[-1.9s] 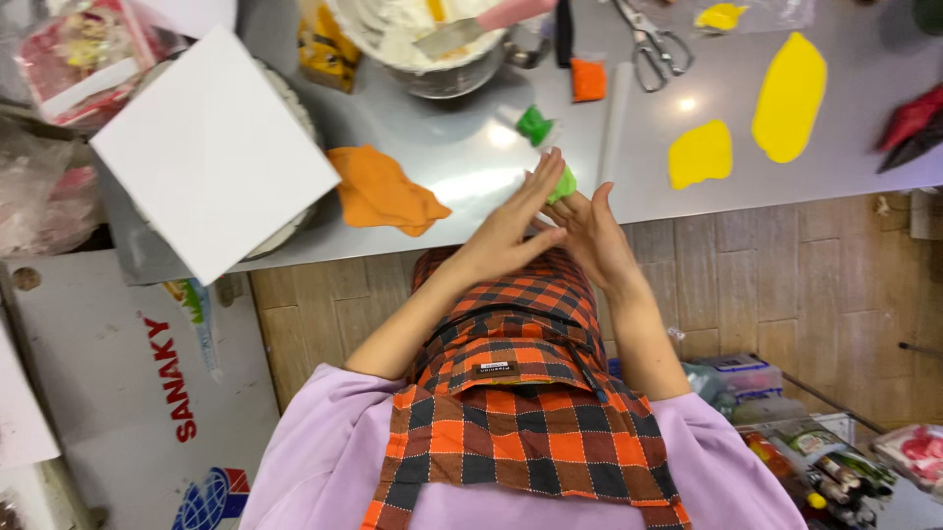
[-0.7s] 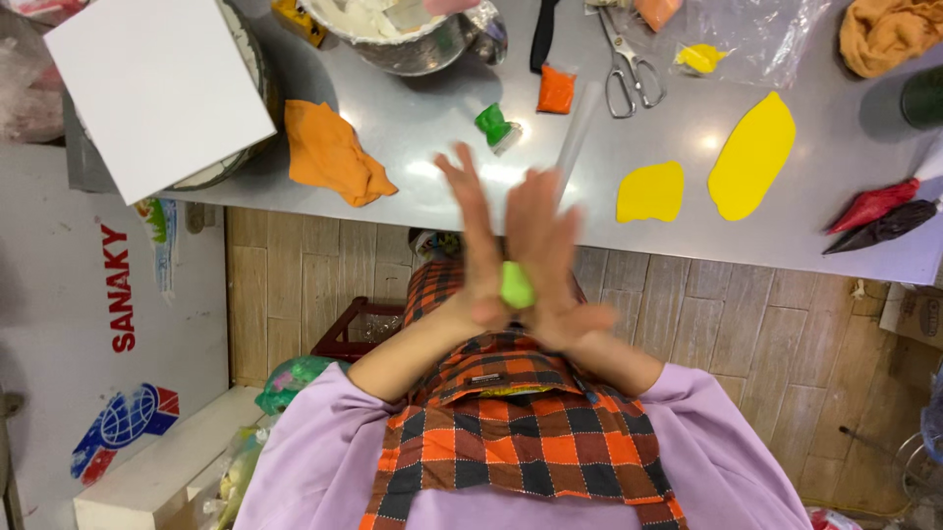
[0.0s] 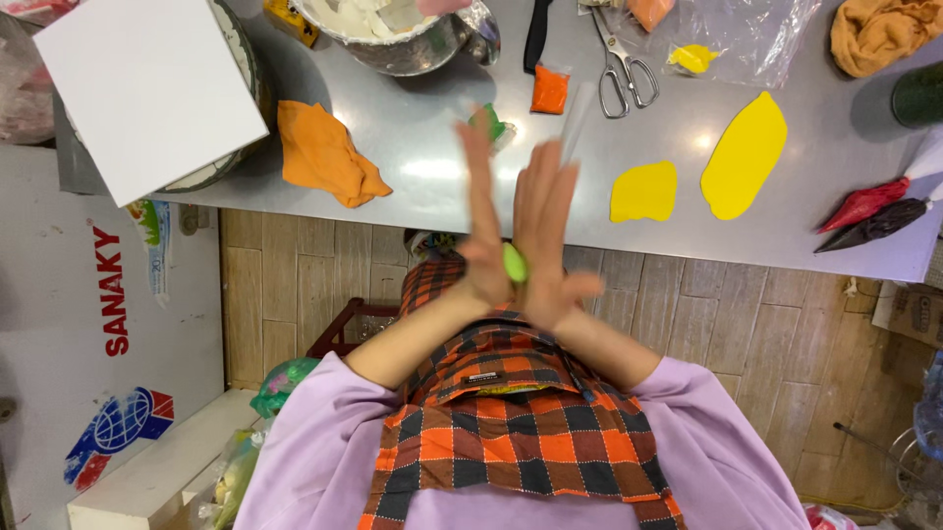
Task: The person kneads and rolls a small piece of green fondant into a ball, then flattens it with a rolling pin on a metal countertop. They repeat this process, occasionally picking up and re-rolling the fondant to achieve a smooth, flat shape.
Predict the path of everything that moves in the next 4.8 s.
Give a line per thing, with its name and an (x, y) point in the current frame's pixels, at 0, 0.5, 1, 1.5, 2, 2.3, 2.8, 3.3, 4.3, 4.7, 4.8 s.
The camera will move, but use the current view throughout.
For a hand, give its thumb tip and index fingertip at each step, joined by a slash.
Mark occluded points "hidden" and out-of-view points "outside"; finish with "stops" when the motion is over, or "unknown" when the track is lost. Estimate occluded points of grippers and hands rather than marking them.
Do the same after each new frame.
light green fondant piece: (513, 262) (492, 229) (477, 207) (467, 191) (463, 199) (499, 171) (483, 149) (487, 174) (487, 174) (489, 185) (489, 184)
translucent white rolling pin: (572, 132) (563, 155) (587, 176) (560, 195) (507, 168) (557, 174) (544, 179) (484, 158) (488, 212) (493, 248) (500, 250)
left hand: (471, 253)/(479, 132) (519, 223)/(507, 173) (545, 212)/(541, 156) (414, 132)/(461, 95) (418, 128)/(456, 109) (460, 159)/(483, 142) (489, 146)/(495, 130) (449, 121)/(437, 98) (461, 212)/(461, 179) (498, 170)/(506, 152) (496, 176)/(500, 155)
right hand: (570, 288)/(570, 173) (541, 184)/(587, 147) (580, 207)/(601, 169) (536, 218)/(554, 184) (474, 196)/(493, 173) (511, 171)/(531, 155) (525, 192)/(534, 161) (509, 170)/(494, 143) (518, 227)/(518, 200) (530, 258)/(523, 241) (535, 264)/(530, 247)

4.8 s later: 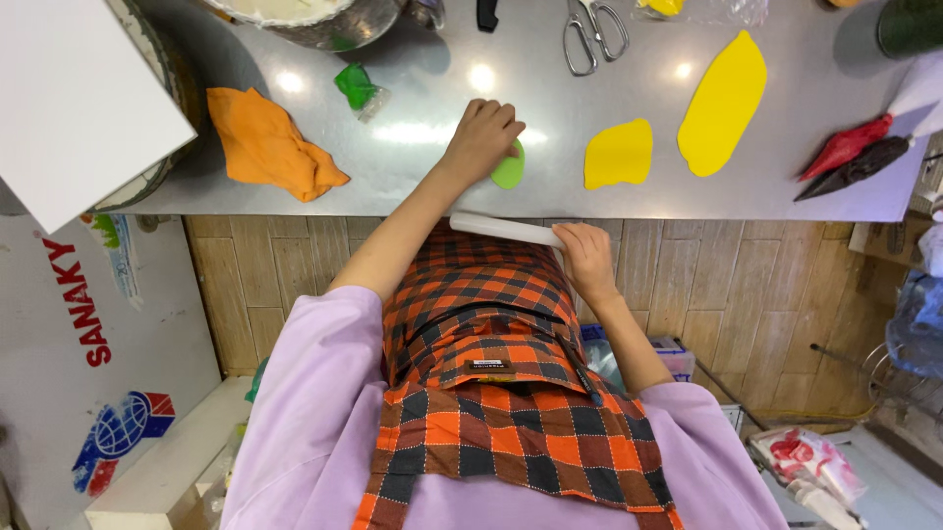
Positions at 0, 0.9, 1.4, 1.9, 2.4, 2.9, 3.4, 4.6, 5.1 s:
light green fondant piece: (508, 163) (499, 138) (489, 151) (489, 151) (489, 151) (489, 151) (489, 151) (508, 169) (498, 174)
translucent white rolling pin: (520, 231) (587, 168) (482, 132) (483, 157) (482, 185) (566, 95) (496, 71) (489, 91) (489, 91)
left hand: (512, 154)/(516, 131) (489, 161)/(489, 154) (469, 120)/(451, 74) (479, 164)/(466, 116) (478, 207)/(466, 167) (462, 141)/(465, 110) (474, 132)/(464, 120) (513, 164)/(529, 138) (506, 159)/(508, 153)
right hand: (560, 244)/(556, 227) (607, 209)/(623, 190) (520, 142)/(517, 108) (523, 145)/(541, 103) (532, 195)/(534, 169) (588, 157)/(604, 134) (535, 112)/(540, 94) (565, 195)/(545, 202) (554, 179)/(556, 171)

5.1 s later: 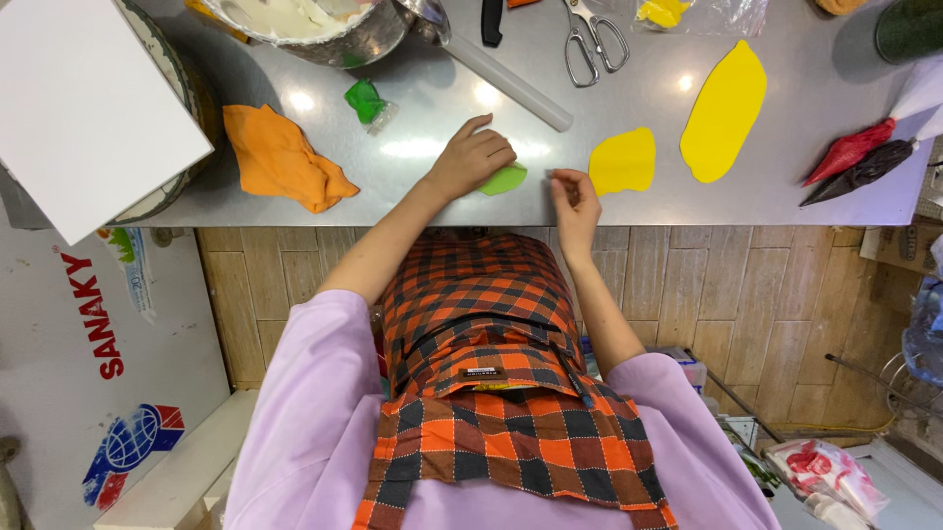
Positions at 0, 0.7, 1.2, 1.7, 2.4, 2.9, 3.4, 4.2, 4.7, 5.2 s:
light green fondant piece: (502, 178) (464, 214) (397, 187) (393, 181) (384, 210) stops
left hand: (508, 162)/(510, 157) (458, 227)/(461, 205) (412, 187)/(403, 156) (417, 173)/(399, 133) (464, 133)/(555, 100) (432, 168)/(493, 102) (520, 221)/(507, 67) (380, 288)/(274, 170) (132, 453)/(39, 403) (231, 327)/(212, 321)
right hand: (556, 181)/(558, 173) (473, 213)/(462, 183) (561, 168)/(560, 158) (661, 86)/(651, 71) (556, 182)/(546, 153) (488, 195)/(493, 79) (516, 225)/(508, 86) (413, 170)/(291, 96) (219, 267)/(166, 296) (211, 231)/(159, 283)

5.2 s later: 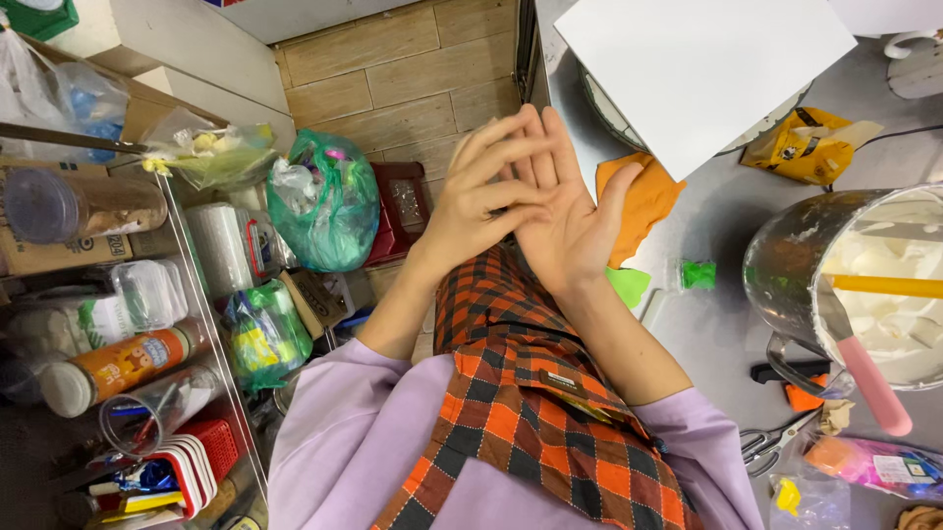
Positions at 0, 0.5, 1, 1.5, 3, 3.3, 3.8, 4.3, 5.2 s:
light green fondant piece: (628, 286) (628, 286) (600, 199) (606, 239) (660, 504) (646, 501) (667, 513) (664, 495) (651, 498)
translucent white rolling pin: (650, 312) (636, 286) (625, 267) (671, 279) stops
left hand: (545, 215)/(546, 195) (394, 45)/(393, 31) (551, 179)/(566, 162) (592, 240)/(613, 228) (622, 528)/(753, 475) (602, 507)/(710, 459) (586, 490)/(744, 440) (602, 432)/(766, 408) (592, 474)/(733, 400)
right hand: (643, 163)/(545, 110) (678, 230)/(665, 203) (617, 293)/(657, 279) (635, 284)/(654, 272) (644, 519)/(749, 477) outside/(734, 507) (635, 525)/(751, 500) outside/(741, 499) outside/(701, 465)

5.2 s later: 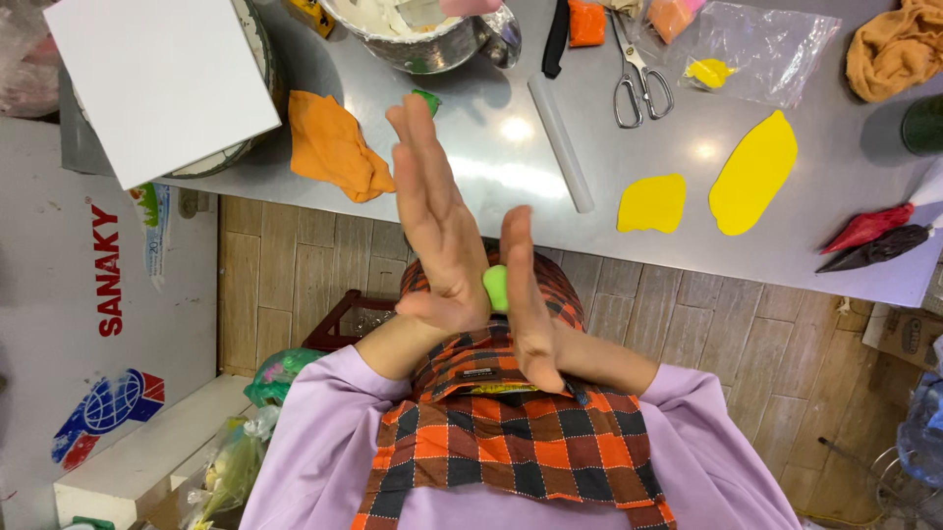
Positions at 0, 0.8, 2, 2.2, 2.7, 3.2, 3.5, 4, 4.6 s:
light green fondant piece: (498, 289) (508, 280) (531, 256) (560, 229) (502, 133) (526, 138) (540, 141) stops
translucent white rolling pin: (560, 144) (560, 144) (560, 144) (560, 144) (555, 157) (667, 269) (637, 264) (608, 226) (560, 184)
left hand: (429, 325)/(423, 170) (481, 348)/(509, 182) (515, 282)/(535, 155) (572, 247)/(587, 195) (514, 137)/(517, 127) (593, 134)/(593, 74) (556, 107)/(554, 62) (589, 149)/(595, 87) (489, 93)/(500, 64)
right hand: (546, 359)/(532, 224) (536, 355)/(567, 239) (628, 262)/(625, 166) (615, 183)/(681, 130) (569, 198)/(583, 171) (649, 291)/(651, 279) (627, 291)/(633, 275) (600, 259)/(608, 240) (596, 197)/(592, 168)

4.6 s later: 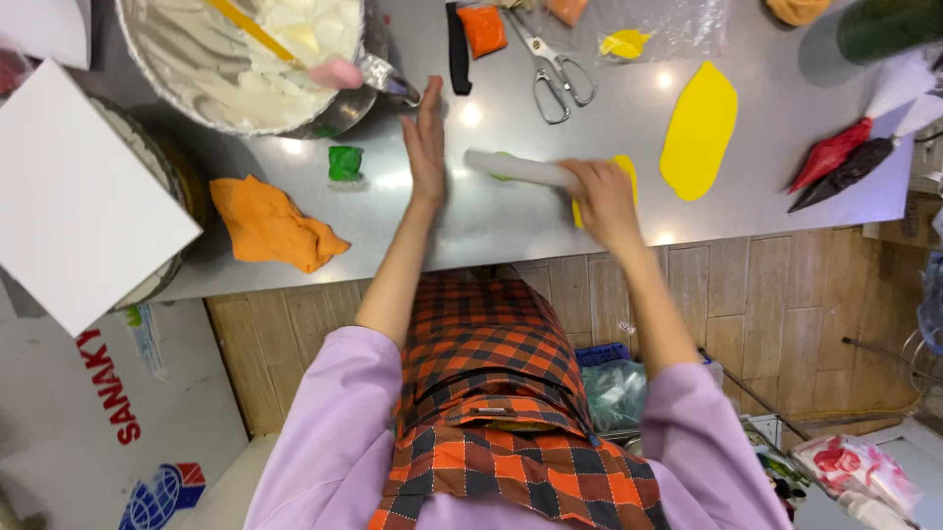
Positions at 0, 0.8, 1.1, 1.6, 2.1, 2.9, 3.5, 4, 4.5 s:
light green fondant piece: (502, 165) (502, 165) (502, 165) (502, 165) (501, 166) (536, 175) (737, 197) (794, 148) (772, 137)
translucent white rolling pin: (533, 172) (512, 159) (519, 167) (507, 195) (535, 287) (709, 241) (841, 154) (882, 168) (783, 128)
left hand: (434, 114)/(436, 77) (501, 188)/(467, 134) (513, 224)/(483, 171) (476, 153)/(485, 119) (509, 157)/(505, 130) (505, 174)/(523, 166) (707, 187)/(710, 173) (765, 143)/(765, 114) (755, 123)/(774, 72)
right hand: (573, 192)/(562, 164) (527, 197)/(529, 150) (554, 198)/(538, 167) (543, 185)/(532, 174) (563, 273)/(557, 267) (690, 247)/(703, 237) (804, 193)/(805, 189) (837, 202)/(844, 187) (756, 147)/(788, 113)

